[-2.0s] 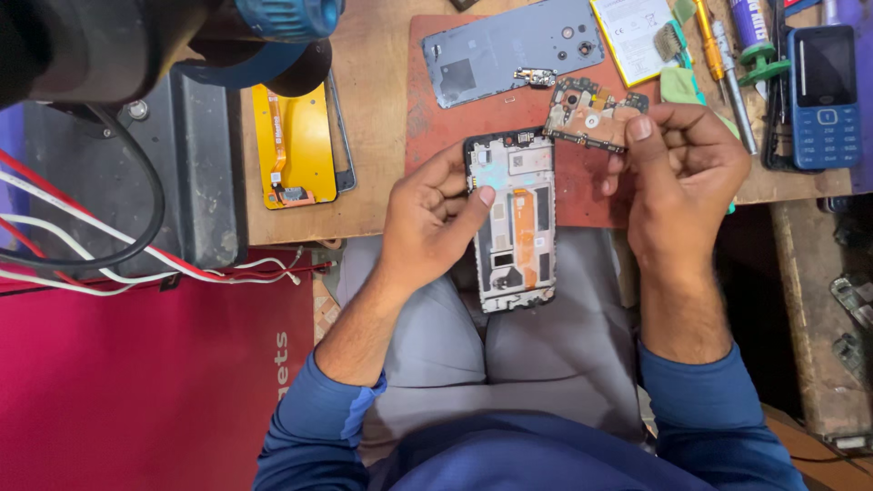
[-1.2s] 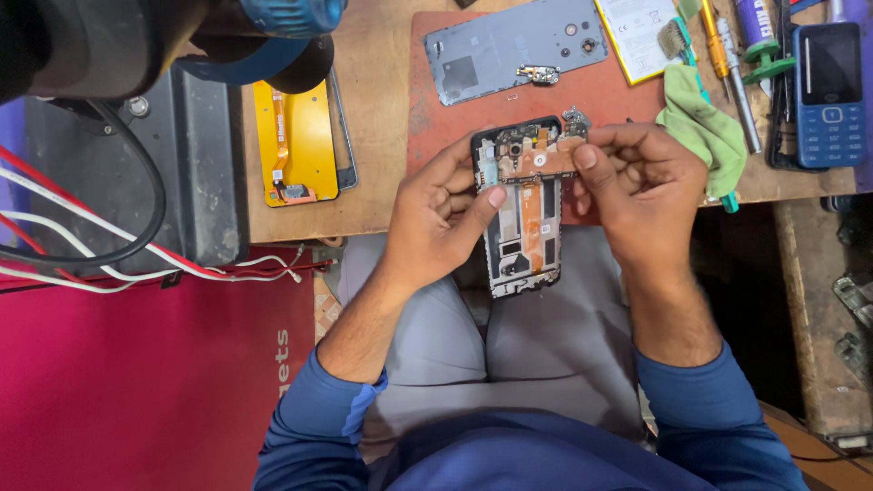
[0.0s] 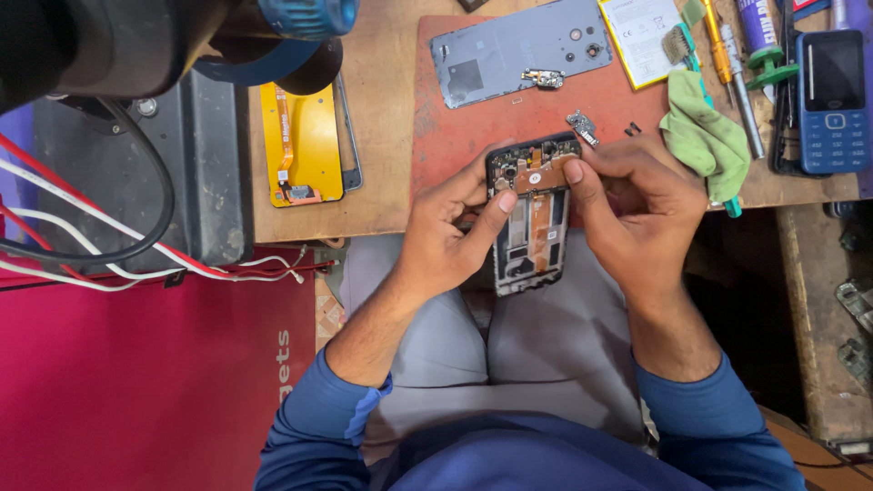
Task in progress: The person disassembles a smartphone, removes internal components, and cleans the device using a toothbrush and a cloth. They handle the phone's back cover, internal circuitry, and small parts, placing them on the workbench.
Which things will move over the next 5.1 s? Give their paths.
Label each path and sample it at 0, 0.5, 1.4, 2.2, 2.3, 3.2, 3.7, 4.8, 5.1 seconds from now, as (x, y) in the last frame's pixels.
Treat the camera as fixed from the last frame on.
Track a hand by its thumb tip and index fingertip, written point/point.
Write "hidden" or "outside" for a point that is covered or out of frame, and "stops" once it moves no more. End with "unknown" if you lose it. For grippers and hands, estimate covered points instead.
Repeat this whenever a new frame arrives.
opened smartphone chassis: (532, 215) (526, 221) (522, 226) (514, 232) (512, 231) (521, 220) (517, 221) (483, 178) (464, 157)
copper-covered motherboard: (535, 169) (529, 175) (528, 184) (518, 193) (517, 193) (528, 179) (530, 187) (442, 128) (421, 109)
left hand: (509, 199)/(508, 141) (503, 200)/(511, 164) (504, 207)/(510, 176) (493, 194)/(496, 192) (493, 193)/(496, 186) (521, 217)/(514, 169) (515, 217)/(501, 164) (472, 205)/(426, 116) (458, 187)/(415, 108)
right hand: (576, 166)/(585, 161) (568, 171)/(577, 166) (564, 179)/(573, 176) (554, 196)/(561, 187) (554, 194)/(562, 184) (542, 199)/(561, 158) (538, 207)/(568, 173) (596, 146)/(606, 142) (615, 139)/(614, 140)

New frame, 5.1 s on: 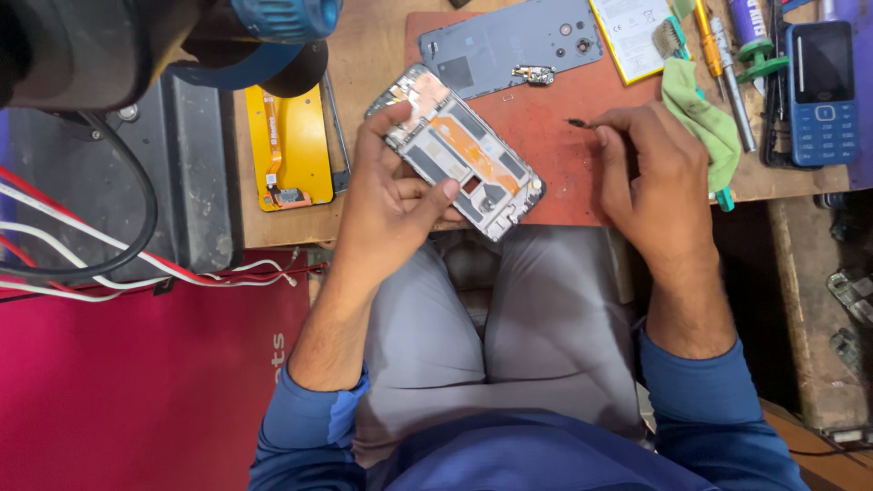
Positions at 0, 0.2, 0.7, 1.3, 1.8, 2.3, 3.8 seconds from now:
opened smartphone chassis: (456, 153) (453, 147) (486, 137) (495, 158) (497, 160) (501, 171) (497, 173)
copper-covered motherboard: (411, 105) (398, 107) (406, 132) (424, 187) (430, 186) (452, 215) (450, 213)
small dark circuit board: (581, 124) (571, 141) (586, 131) (585, 125) (584, 123) (579, 128) (568, 124)
left hand: (450, 183)/(405, 104) (447, 180)/(361, 89) (451, 160)/(401, 106) (438, 156)/(399, 113) (445, 170)/(418, 115) (459, 174)/(451, 139) (441, 159)/(450, 137)
right hand: (607, 132)/(606, 133) (603, 139)/(594, 124) (561, 168)/(566, 123) (579, 157)/(577, 122) (581, 156)/(584, 117) (492, 207)/(496, 189) (466, 194)/(457, 173)

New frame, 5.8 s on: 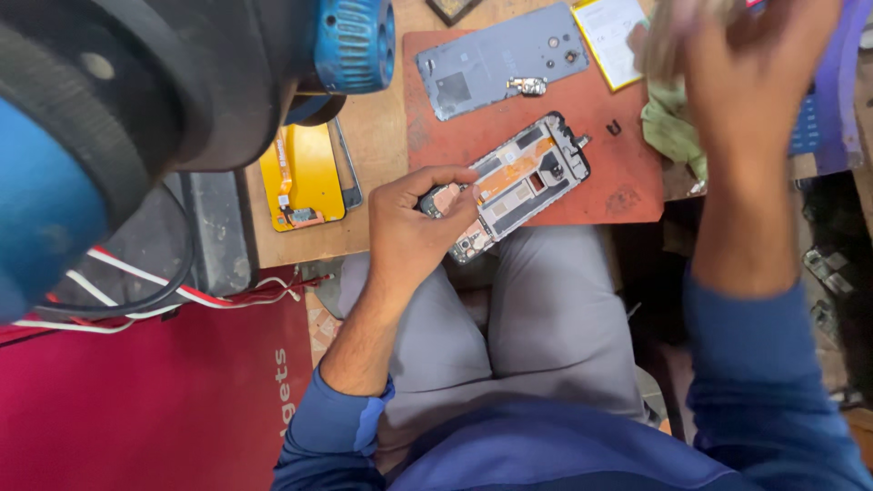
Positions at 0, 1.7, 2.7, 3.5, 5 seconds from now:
teal toothbrush: (662, 79) (662, 79) (662, 79) (662, 79) (516, 229)
small clear bottle: (671, 44) (613, 239) hidden hidden hidden
right hand: (682, 22)/outside (603, 245)/(634, 198) unknown

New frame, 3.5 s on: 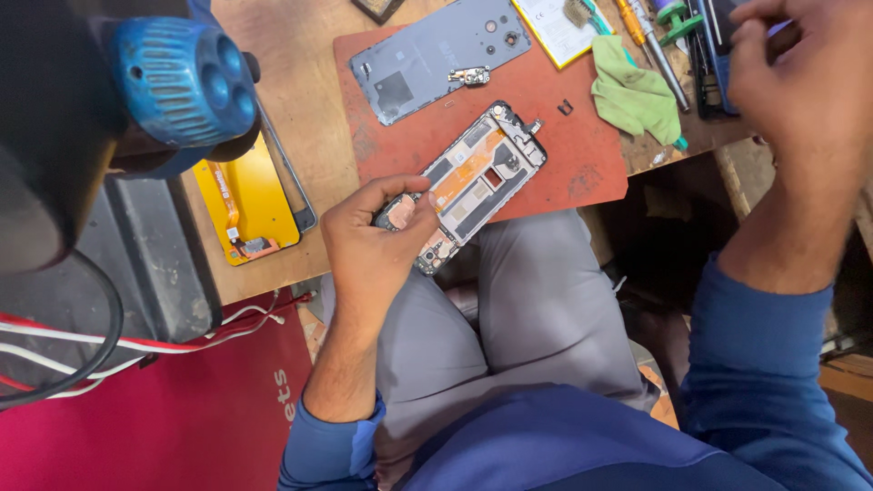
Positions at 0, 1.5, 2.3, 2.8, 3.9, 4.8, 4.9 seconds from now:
teal toothbrush: (611, 37) (469, 227) (478, 247) (493, 245) (510, 211) (489, 230) (457, 220)
left hand: (429, 199)/(419, 182) (420, 197)/(418, 180) (410, 193)/(418, 177) stops
right hand: (762, 46)/(752, 34) (504, 271)/(479, 222) (516, 294)/(488, 237) (525, 291)/(499, 233) (534, 267)/(514, 214) (523, 275)/(493, 219) (516, 272)/(483, 218)

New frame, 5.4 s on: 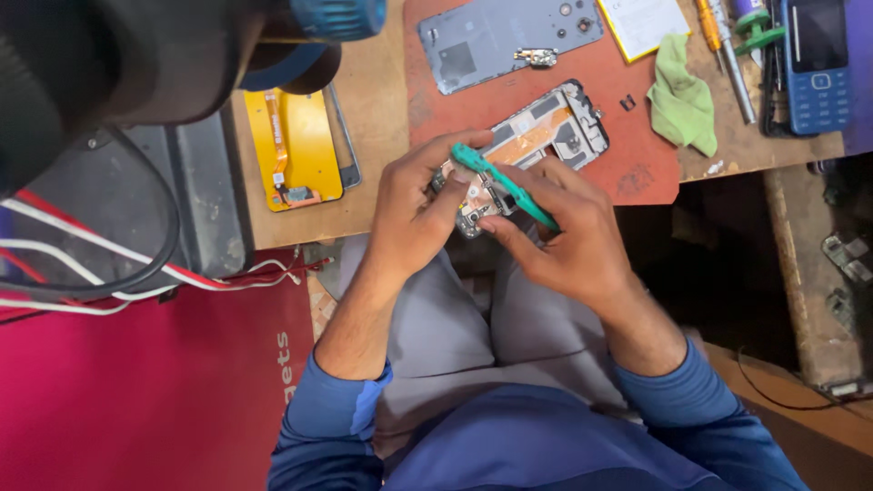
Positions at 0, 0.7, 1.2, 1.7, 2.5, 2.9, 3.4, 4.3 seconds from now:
opened smartphone chassis: (520, 153) (517, 156) (526, 154) (507, 137) (515, 150) (508, 150) (510, 152) (480, 159)
copper-covered motherboard: (469, 195) (463, 190) (470, 190) (446, 181) (448, 191) (441, 190) (442, 191) (435, 199)
small dark circuit board: (588, 108) (589, 108) (603, 104) (601, 101) (596, 96) (591, 97) (592, 100) (584, 127)
teal toothbrush: (516, 194) (483, 213) (595, 167) (599, 159) (648, 156) (640, 155) (641, 157) (719, 41)
light green cloth: (681, 98) (681, 98) (681, 98) (681, 98) (681, 98) (681, 98) (681, 98) (687, 77)
left hand: (462, 169)/(479, 134) (469, 171)/(481, 140) (477, 173)/(465, 126) (461, 158)/(453, 125) (463, 176)/(467, 140) (456, 179)/(460, 143) (454, 180)/(460, 144) (499, 221)/(444, 122)
right hand: (485, 224)/(495, 163) (493, 232)/(484, 176) (555, 181)/(556, 160) (551, 176)/(582, 163) (586, 165)/(614, 127) (576, 167)/(606, 128) (576, 170)/(607, 133) (695, 111)/(716, 57)

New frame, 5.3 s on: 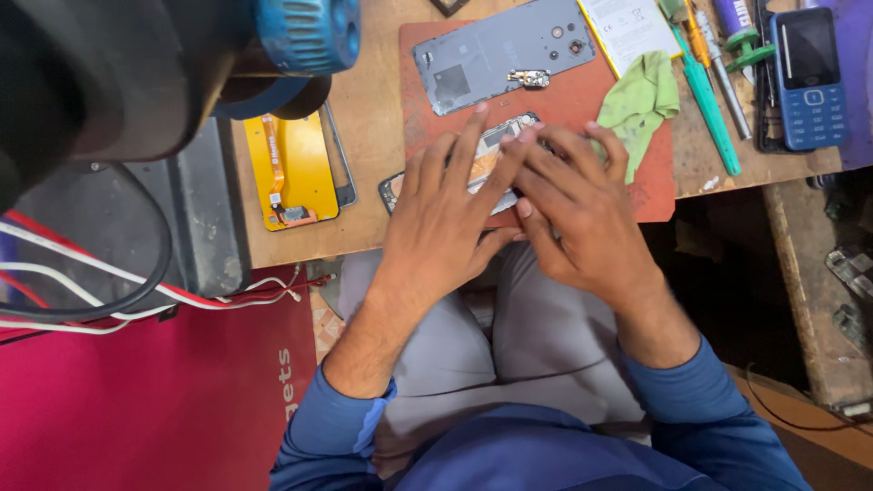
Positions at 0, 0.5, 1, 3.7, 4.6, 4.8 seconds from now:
teal toothbrush: (704, 95) (704, 95) (704, 95) (704, 95) (549, 170) (549, 170)
left hand: (517, 234)/(526, 133) (516, 238)/(526, 146) (522, 240)/(519, 145) (521, 243)/(515, 150) stops
right hand: (524, 204)/(513, 161) (595, 152)/(591, 142) (664, 34)/outside unknown

